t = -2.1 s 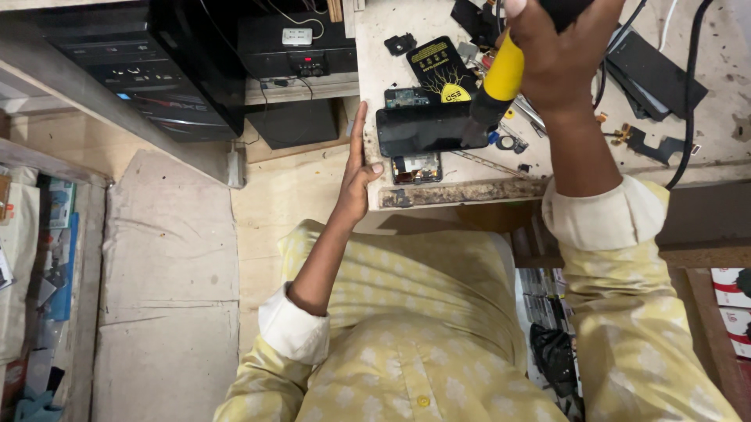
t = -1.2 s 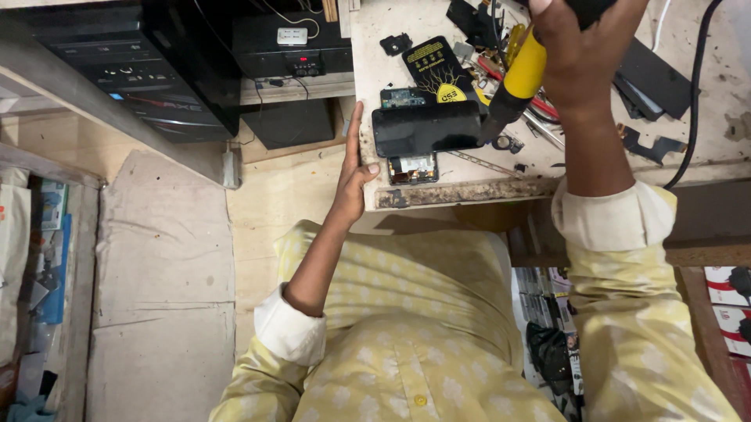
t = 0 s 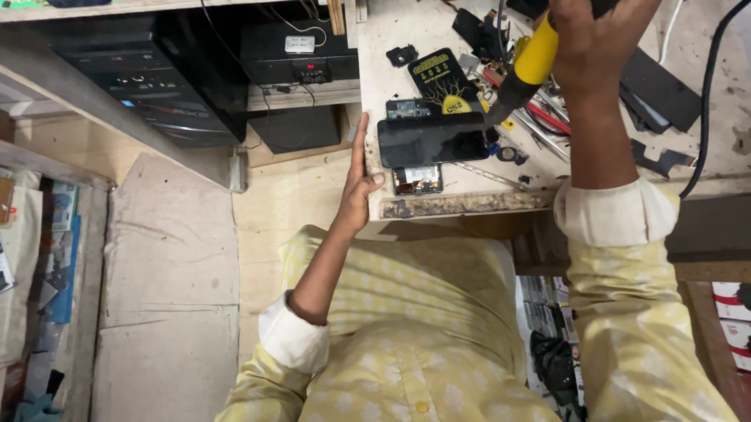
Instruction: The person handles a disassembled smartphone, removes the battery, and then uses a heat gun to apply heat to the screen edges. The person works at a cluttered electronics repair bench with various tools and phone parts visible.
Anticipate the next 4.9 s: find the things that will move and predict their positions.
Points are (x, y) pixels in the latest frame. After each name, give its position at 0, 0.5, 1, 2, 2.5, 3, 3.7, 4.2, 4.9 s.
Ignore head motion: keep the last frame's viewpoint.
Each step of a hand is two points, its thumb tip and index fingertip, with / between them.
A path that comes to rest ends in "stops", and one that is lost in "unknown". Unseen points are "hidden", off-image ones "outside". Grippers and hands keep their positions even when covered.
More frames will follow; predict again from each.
yellow and black heat gun: hidden hidden (532, 35) (483, 46) (467, 49) (449, 50) (431, 60) (426, 70) (425, 87)
left hand: (382, 182)/(364, 115) (383, 184)/(367, 118) (384, 183)/(369, 117) (386, 185)/(370, 120) (388, 186)/(372, 120) (388, 187)/(372, 121) (392, 188)/(376, 123) stops

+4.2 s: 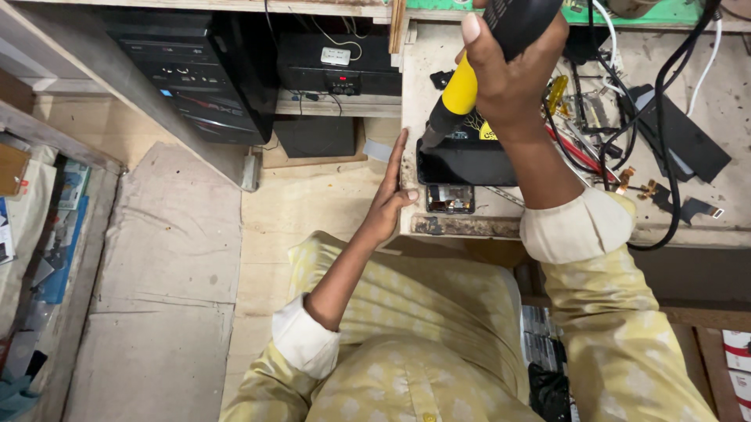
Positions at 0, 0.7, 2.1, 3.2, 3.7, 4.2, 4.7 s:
yellow and black heat gun: (466, 81) (464, 96) (478, 113) (499, 110) (518, 110) (542, 104) (560, 106)
right hand: (472, 27)/(511, 0) (469, 44)/(511, 10) (476, 60)/(522, 31) (502, 57)/(554, 25) (528, 56)/(577, 32) (557, 42)/(602, 23) (583, 49)/(627, 29)

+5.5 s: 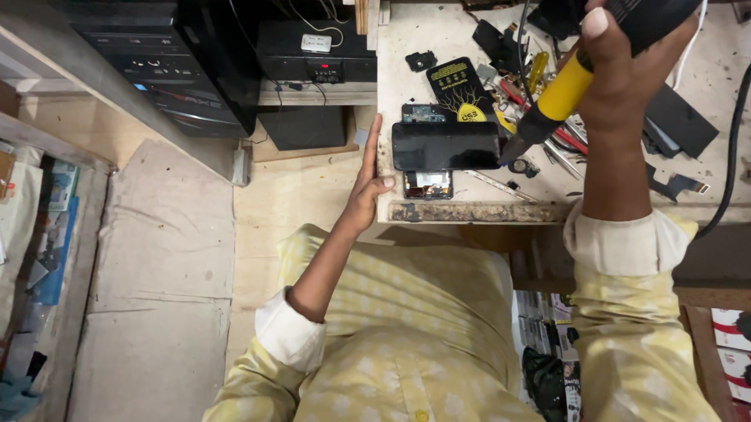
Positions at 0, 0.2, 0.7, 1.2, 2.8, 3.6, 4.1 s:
yellow and black heat gun: (570, 82) (578, 77) (574, 60) (571, 54) hidden (473, 57) (460, 54)
right hand: (599, 24)/outside (611, 27)/(657, 0) (610, 2)/outside outside unknown

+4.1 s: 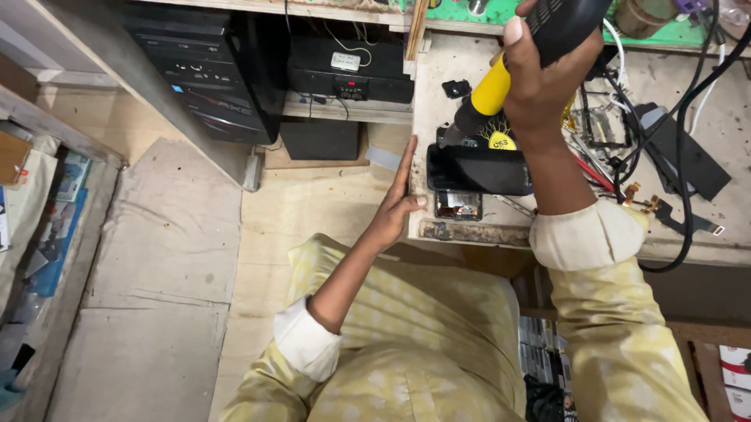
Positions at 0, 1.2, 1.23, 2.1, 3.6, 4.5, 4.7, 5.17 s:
yellow and black heat gun: (496, 82) (487, 100) (487, 101) (482, 119) (507, 126) (517, 121) (529, 122) (533, 123)
right hand: (516, 30)/(561, 5) (506, 52)/(548, 27) (505, 53)/(547, 28) (492, 68)/(533, 36) (512, 75)/(559, 47) (525, 70)/(578, 42) (536, 69)/(591, 45) (542, 75)/(596, 52)

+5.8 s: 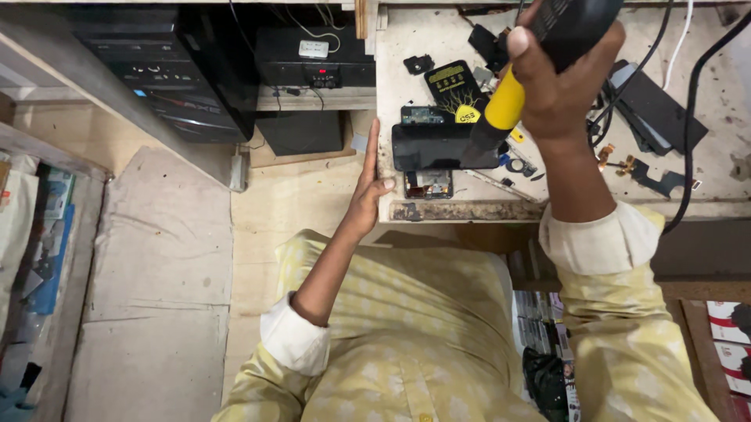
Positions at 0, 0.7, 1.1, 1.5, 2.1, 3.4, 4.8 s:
yellow and black heat gun: (512, 95) (543, 92) (555, 90) (563, 85) (563, 59) (524, 47) (472, 53)
right hand: (518, 38)/(569, 12) (557, 35)/(614, 9) (574, 30)/(628, 8) (587, 28)/(645, 2) (592, 1)/outside outside outside

